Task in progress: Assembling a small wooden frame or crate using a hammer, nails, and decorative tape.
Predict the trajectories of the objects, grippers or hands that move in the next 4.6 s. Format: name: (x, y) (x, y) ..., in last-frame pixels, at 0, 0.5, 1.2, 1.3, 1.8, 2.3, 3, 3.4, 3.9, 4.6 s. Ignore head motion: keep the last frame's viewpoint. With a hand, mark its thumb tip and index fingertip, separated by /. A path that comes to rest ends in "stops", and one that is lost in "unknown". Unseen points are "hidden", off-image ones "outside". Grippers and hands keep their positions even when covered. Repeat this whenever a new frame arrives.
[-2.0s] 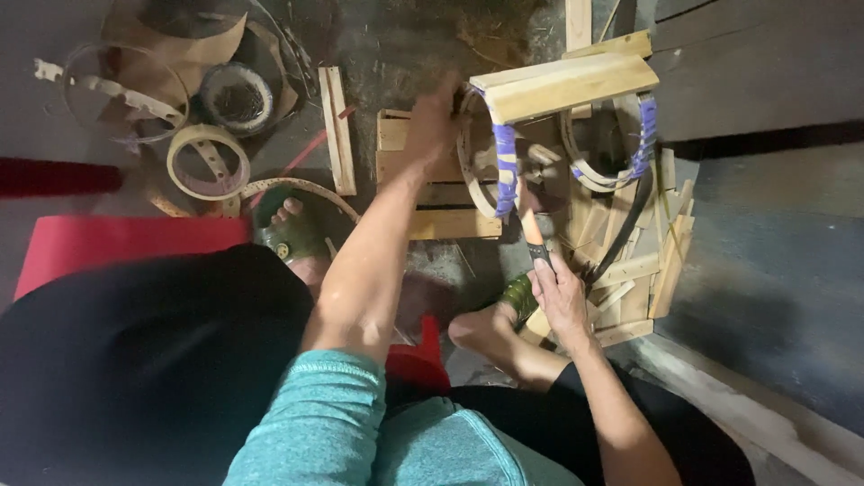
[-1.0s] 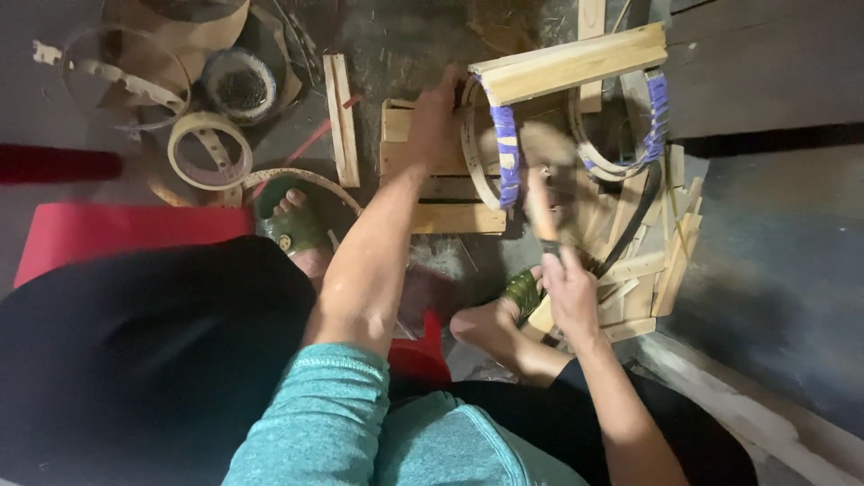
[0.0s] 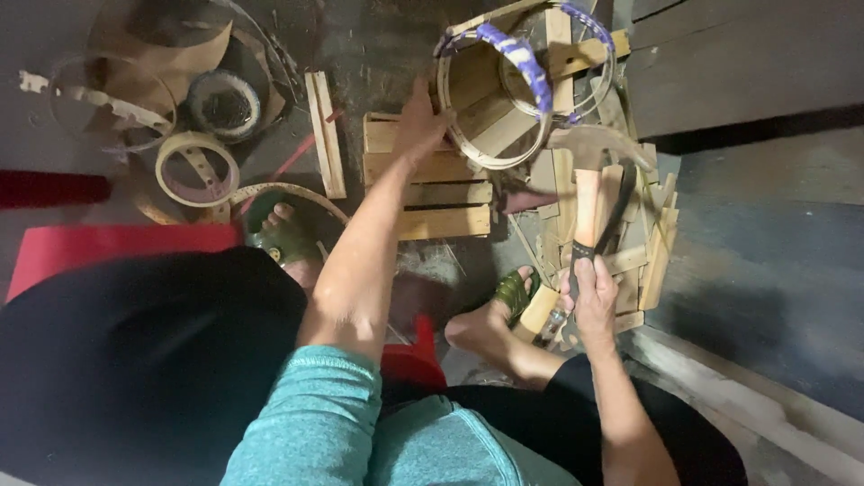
wooden slat frame with purple-wrapped hoops: (520, 88) (493, 74) (534, 108) (532, 110) (531, 111) (529, 102) (512, 76) (629, 80) (764, 80) outside
claw hammer with wooden handle: (586, 219) (600, 205) (526, 225) (528, 226) (535, 220) (553, 227) (559, 236) (552, 234) stops
left hand: (454, 110)/(438, 80) (446, 108)/(432, 88) (441, 123)/(440, 102) (441, 123)/(441, 104) (439, 122)/(430, 87) (439, 122)/(433, 96) (451, 112)/(428, 85) (496, 122)/(484, 93) (618, 72)/(576, 30) (382, 4)/outside
right hand: (582, 260)/(564, 263) (591, 246)/(569, 251) (541, 259)/(529, 274) (543, 260)/(535, 278) (546, 257)/(540, 277) (560, 267)/(556, 286) (589, 249)/(610, 249) outside/(787, 77) outside/(816, 76) outside

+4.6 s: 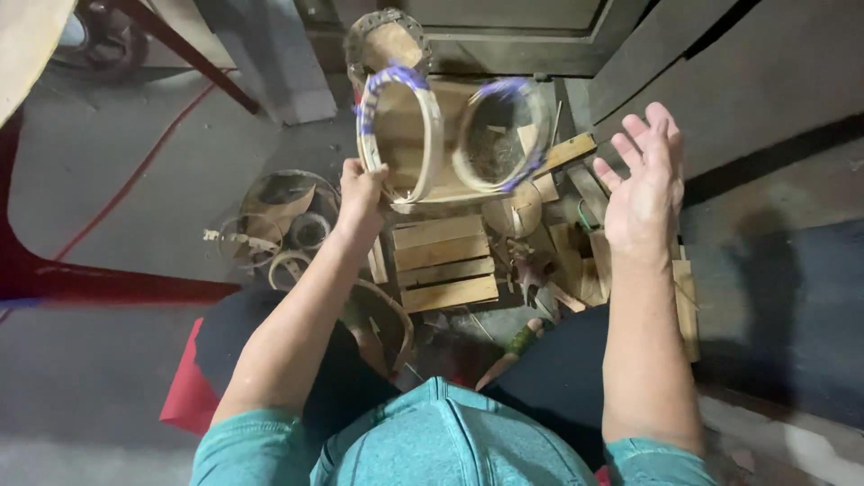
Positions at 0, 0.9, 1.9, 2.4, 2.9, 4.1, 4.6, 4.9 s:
wooden slat frame with purple-wrapped hoops: (448, 142) (424, 162) (428, 163) (475, 155) (493, 184) (485, 189) (477, 184) (470, 187)
left hand: (381, 165)/(372, 164) (409, 158)/(377, 168) (389, 172)/(379, 160) (417, 182)/(410, 151) (424, 214)/(413, 173) (418, 216)/(410, 181) (403, 199)/(399, 179) (407, 200)/(400, 178)
right hand: (666, 117)/(657, 106) (646, 150)/(605, 140) (567, 145)/(545, 142) (672, 120)/(616, 118) (668, 136)/(598, 168) (651, 127)/(594, 177) (663, 148)/(582, 175) (644, 156)/(567, 213)

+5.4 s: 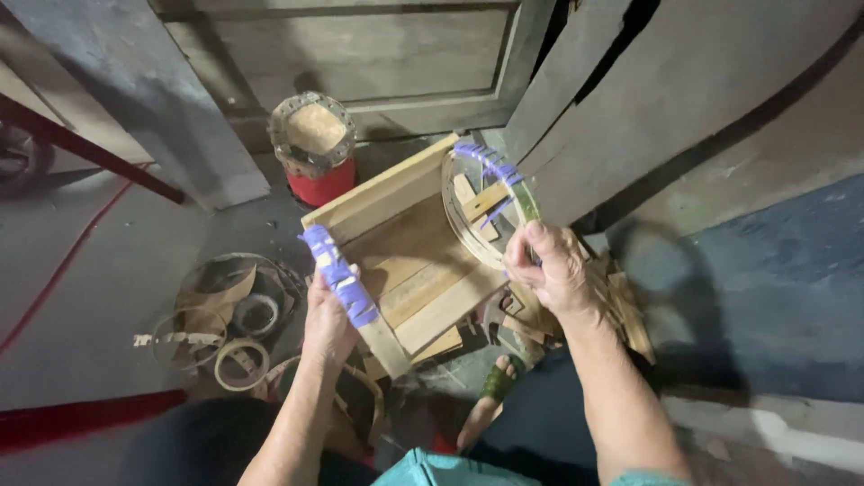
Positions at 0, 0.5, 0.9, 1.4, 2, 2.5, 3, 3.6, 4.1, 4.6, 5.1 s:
wooden slat frame with purple-wrapped hoops: (412, 250) (416, 252) (412, 251) (420, 237) (434, 246) (454, 335) (457, 413) (458, 414) (464, 417) (463, 422) (462, 424)
left hand: (354, 271)/(347, 266) (349, 272)/(342, 257) (349, 272)/(345, 258) (347, 267)/(339, 248) (368, 289)/(329, 257) (382, 485)/(396, 442) (404, 326)/(412, 306) (448, 301)/(435, 333) (449, 297)/(433, 330) (456, 313)/(450, 298) (478, 290)/(454, 316)
right hand: (535, 222)/(510, 260) (551, 189)/(512, 236) (542, 187)/(515, 234) (578, 199)/(523, 233) (582, 186)/(526, 225) (529, 194)/(530, 253) (458, 257)/(475, 305) (449, 289)/(440, 295) (512, 267)/(516, 259) (433, 349)/(428, 335) (517, 316)/(506, 341)

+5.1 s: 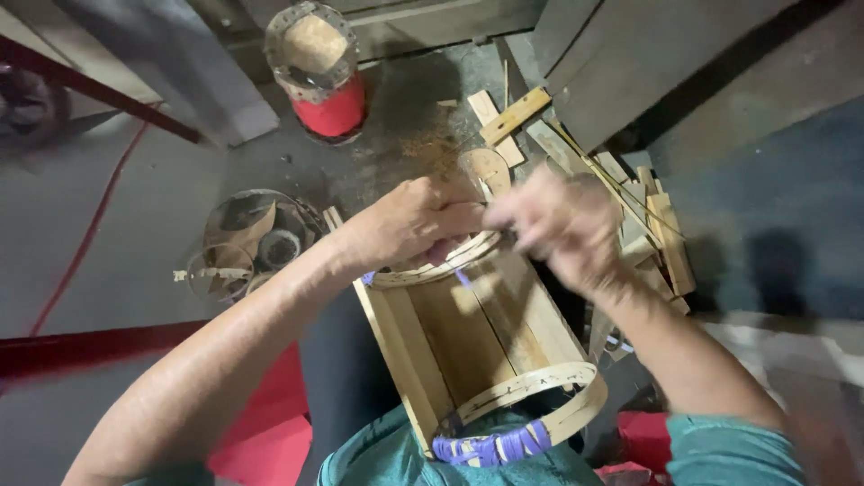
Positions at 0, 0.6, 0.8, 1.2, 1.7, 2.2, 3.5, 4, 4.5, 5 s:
left hand: (486, 200)/(460, 229) (481, 210)/(460, 238) (479, 207)/(459, 235) (481, 208)/(469, 233) (386, 202)/(407, 242) (416, 227)/(424, 249) (424, 240)/(421, 213) (431, 236)/(433, 216) (428, 247)/(431, 229) (429, 241)/(431, 248)
right hand: (525, 220)/(514, 251) (501, 149)/(463, 205) (479, 156)/(463, 217) (486, 154)/(473, 209) (492, 254)/(494, 256) (454, 270)/(486, 284) (435, 195)/(420, 201) (458, 250)/(462, 239) (438, 248)/(434, 248) (435, 223)/(439, 226)

